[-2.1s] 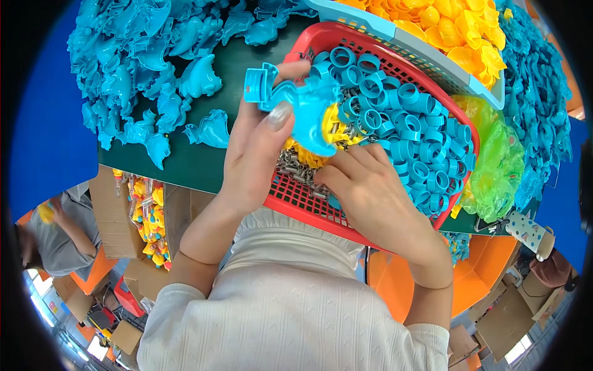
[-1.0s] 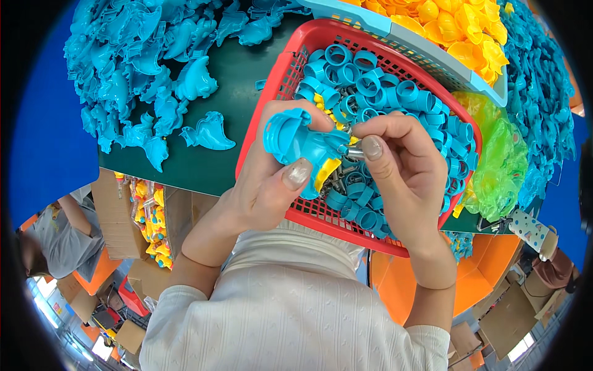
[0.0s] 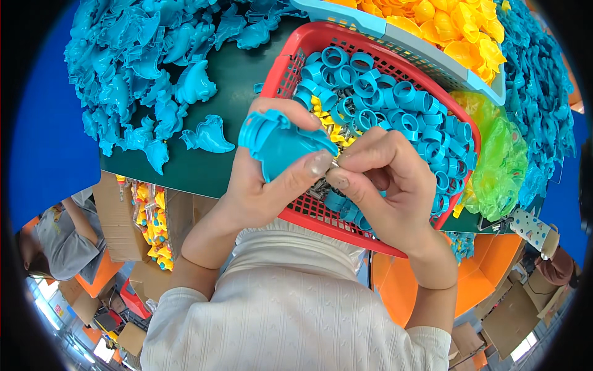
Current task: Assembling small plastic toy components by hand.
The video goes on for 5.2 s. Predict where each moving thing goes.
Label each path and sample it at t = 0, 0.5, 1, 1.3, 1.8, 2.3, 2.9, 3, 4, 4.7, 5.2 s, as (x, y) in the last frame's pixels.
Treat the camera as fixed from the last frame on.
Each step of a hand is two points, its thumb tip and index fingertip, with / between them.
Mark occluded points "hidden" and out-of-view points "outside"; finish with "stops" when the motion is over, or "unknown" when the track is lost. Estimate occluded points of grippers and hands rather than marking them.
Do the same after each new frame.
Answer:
blue dinosaur shell half with yellow spine: (283, 147) (275, 145) (277, 144) (268, 128) (264, 126) (273, 132) (279, 130) (280, 130) (307, 148) (303, 152) (297, 154)
small metal spring: (334, 164) (326, 170) (330, 167) (315, 133) (318, 122) (322, 138) (327, 144) (327, 144) hidden hidden hidden
yellow plastic belly piece: hidden hidden hidden hidden hidden hidden hidden hidden (333, 104) (323, 115) (318, 120)
left hand: (317, 156)/(300, 117) (310, 152)/(294, 124) (308, 149)/(299, 111) (200, 107)/(286, 79) (175, 114)/(282, 77) (191, 111)/(293, 96) (204, 106)/(300, 98) (205, 106)/(300, 98) (277, 145)/(306, 104) (268, 136)/(294, 127) (267, 123)/(283, 145)
right hand: (335, 179)/(350, 168) (329, 184)/(346, 173) (338, 173)/(352, 146) (422, 115)/(418, 104) (345, 149)/(340, 138) (425, 49)/(429, 41) (401, 26)/(403, 18) (399, 26)/(402, 20) (349, 112)/(348, 89) (329, 120)/(339, 106) (331, 123)/(338, 114)

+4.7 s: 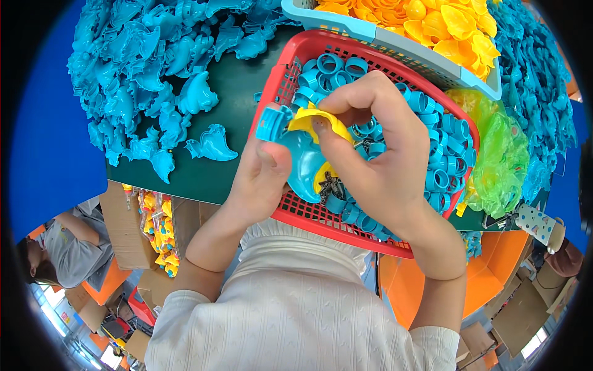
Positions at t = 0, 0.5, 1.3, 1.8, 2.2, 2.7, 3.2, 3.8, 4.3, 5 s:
blue dinosaur shell half with yellow spine: (301, 158) (296, 159) (289, 134) (325, 143) (312, 138) (301, 118) (298, 123) (320, 144) (308, 123) (321, 133)
small metal spring: hidden hidden (329, 115) (332, 109) (309, 100) (269, 91) (281, 95) (311, 115) (318, 131) (344, 140)
yellow plastic belly piece: (317, 121) (313, 126) (289, 101) (300, 132) (281, 123) (268, 123) (285, 128) (303, 148) (307, 152) (322, 161)
blue dinosaur shell half: hidden hidden hidden hidden hidden (514, 64) (324, 100) (347, 124) (347, 122) (351, 132)
left hand: (267, 143)/(292, 133) (266, 130)/(283, 151) (243, 121)/(296, 103) (299, 146)/(298, 97) (287, 138)/(306, 91) (286, 135)/(292, 90) (299, 141)/(300, 88) (310, 160)/(322, 103) (332, 170)/(305, 97) (335, 179)/(316, 113)
right hand: (323, 125)/(331, 111) (326, 128)/(331, 119) (352, 121)/(351, 73) (358, 146)/(346, 84) (519, 94)/(526, 89) (525, 93)/(528, 69) (347, 135)/(340, 81) (350, 166)/(351, 101) (353, 164)/(356, 81) (352, 167)/(349, 92)

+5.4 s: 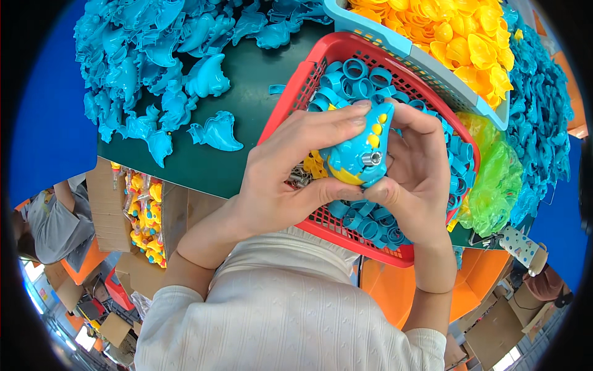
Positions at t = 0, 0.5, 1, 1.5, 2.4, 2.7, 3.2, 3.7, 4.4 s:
blue dinosaur shell half with yellow spine: (354, 148) (354, 147) (329, 121) (338, 147) (336, 156) (336, 149) (330, 139) (337, 144) (361, 117)
small metal spring: (372, 160) (328, 165) (295, 126) hidden hidden hidden hidden (289, 160) hidden
yellow plastic belly piece: (345, 175) hidden hidden hidden hidden hidden hidden (347, 166) (348, 135)
blue dinosaur shell half: (380, 165) (361, 171) (336, 150) (341, 173) (340, 179) (339, 172) (338, 162) (334, 188) (330, 157)
left hand: (351, 196)/(354, 124) (367, 203)/(350, 122) (305, 148)/(321, 96) (346, 205)/(347, 116) (345, 205)/(353, 129) (348, 203)/(353, 126) (343, 196)/(341, 108) (347, 216)/(338, 100) (322, 158)/(319, 72)
right hand: (369, 193)/(391, 103) (360, 183)/(377, 130) (342, 186)/(353, 115) (364, 206)/(383, 135) (356, 212)/(376, 151) (355, 203)/(376, 149) (350, 196)/(369, 152) (382, 178)/(376, 134) (357, 193)/(384, 141)

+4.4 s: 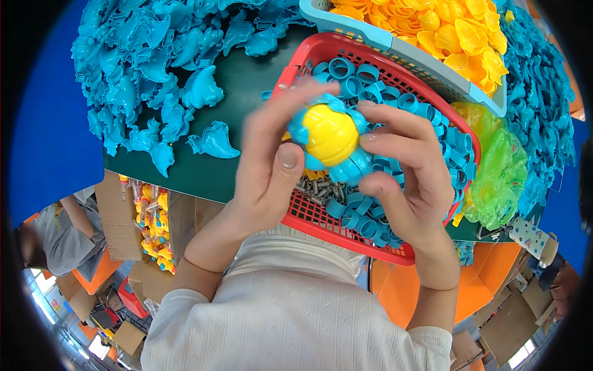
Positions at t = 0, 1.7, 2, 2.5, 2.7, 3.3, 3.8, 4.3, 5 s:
blue dinosaur shell half with yellow spine: (341, 116) (331, 151) (338, 133) (288, 104) (301, 107) (304, 114) (310, 121) (303, 111) (533, 185)
small metal spring: hidden hidden (277, 146) (232, 140) (247, 139) (252, 138) (252, 146) (250, 139) hidden
yellow plastic belly piece: (329, 134) (316, 160) (336, 159) (281, 119) (298, 124) (303, 129) (307, 139) (300, 127) (543, 186)
blue dinosaur shell half: (312, 158) (303, 185) (338, 189) (283, 144) (295, 149) (292, 152) (299, 164) (297, 151) (524, 199)
blue plastic ring: hidden hidden hidden hidden hidden (386, 124) (360, 139) (357, 125) (548, 214)
left hand: (299, 160)/(298, 76) (347, 248)/(311, 110) (304, 233)/(243, 61) (304, 157)/(263, 77) (316, 158)/(286, 78) (320, 159)/(300, 84) (322, 171)/(301, 88) (317, 163)/(295, 86) (318, 185)/(303, 86)
right hand: (346, 191)/(366, 137) (347, 199)/(345, 145) (380, 169)/(379, 134) (390, 145)/(380, 128) (355, 171)/(358, 163) (386, 146)/(397, 137) (368, 158)/(370, 120) (341, 175)/(360, 108) (552, 229)/(561, 209)

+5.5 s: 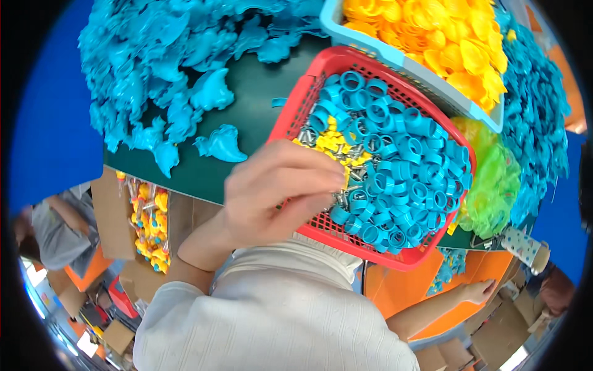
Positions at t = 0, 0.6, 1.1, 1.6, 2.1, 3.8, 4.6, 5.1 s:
blue dinosaur shell half: (222, 145) (217, 142) (227, 116) (273, 121) (340, 155) (299, 153) (310, 140) (330, 170)
small metal spring: hidden hidden hidden hidden (377, 148) (350, 159) (332, 100) (344, 125)
small yellow spine piece: hidden hidden hidden hidden (369, 157) (363, 161) (363, 152) (349, 149)
left hand: (326, 192)/(336, 180) (222, 143)/(213, 123) (214, 139)/(213, 85) (269, 147)/(249, 86) (353, 195)/(339, 116) (319, 143)/(314, 123) (344, 170)/(300, 89) (356, 222)/(321, 139)
right hand: (492, 280)/(493, 282) (420, 162)/(420, 146) (325, 194)/(326, 188) (329, 211)/(327, 202) (385, 161)/(386, 148) (353, 172)/(365, 151) (367, 166)/(371, 158) (359, 166)/(366, 154)

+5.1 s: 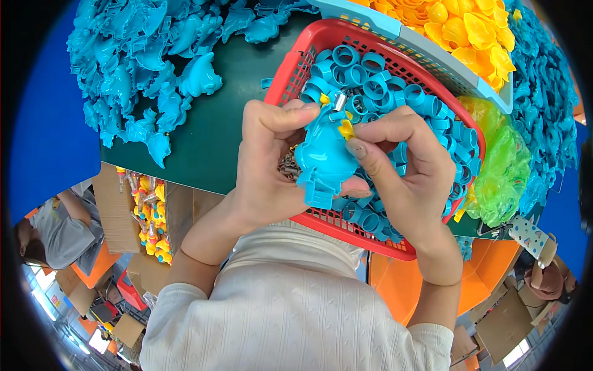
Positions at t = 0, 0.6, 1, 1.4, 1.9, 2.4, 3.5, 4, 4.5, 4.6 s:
blue dinosaur shell half: (325, 153) (320, 145) (306, 103) (317, 111) (324, 116) (339, 159) (331, 154) (329, 132) (342, 140) (340, 139)
small metal spring: (340, 102) (360, 106) (353, 84) (366, 106) (369, 115) hidden hidden (374, 102) (340, 100) (335, 100)
small yellow spine piece: (347, 129) (354, 137) (341, 116) (345, 135) (349, 141) (369, 175) (350, 174) (360, 126) stops
yellow plastic belly piece: hidden hidden hidden hidden (464, 19) (366, 125) (347, 125) (326, 101) (313, 131) (308, 127)
left hand: (356, 211)/(313, 117) (343, 195)/(317, 94) (314, 123)/(304, 64) (316, 121)/(316, 76) (326, 135)/(323, 82) (343, 193)/(342, 119) (328, 158)/(329, 110) (328, 154)/(316, 85) (332, 157)/(328, 83) (319, 145)/(328, 93)
right hand: (359, 148)/(366, 134) (359, 159)/(367, 148) (464, 99)/(458, 92) (455, 30)/(452, 16) (472, 17)/(474, 5) (389, 131)/(402, 104) (373, 134)/(368, 112) (369, 137)/(388, 71) (372, 144)/(368, 117) (402, 137)/(400, 105)

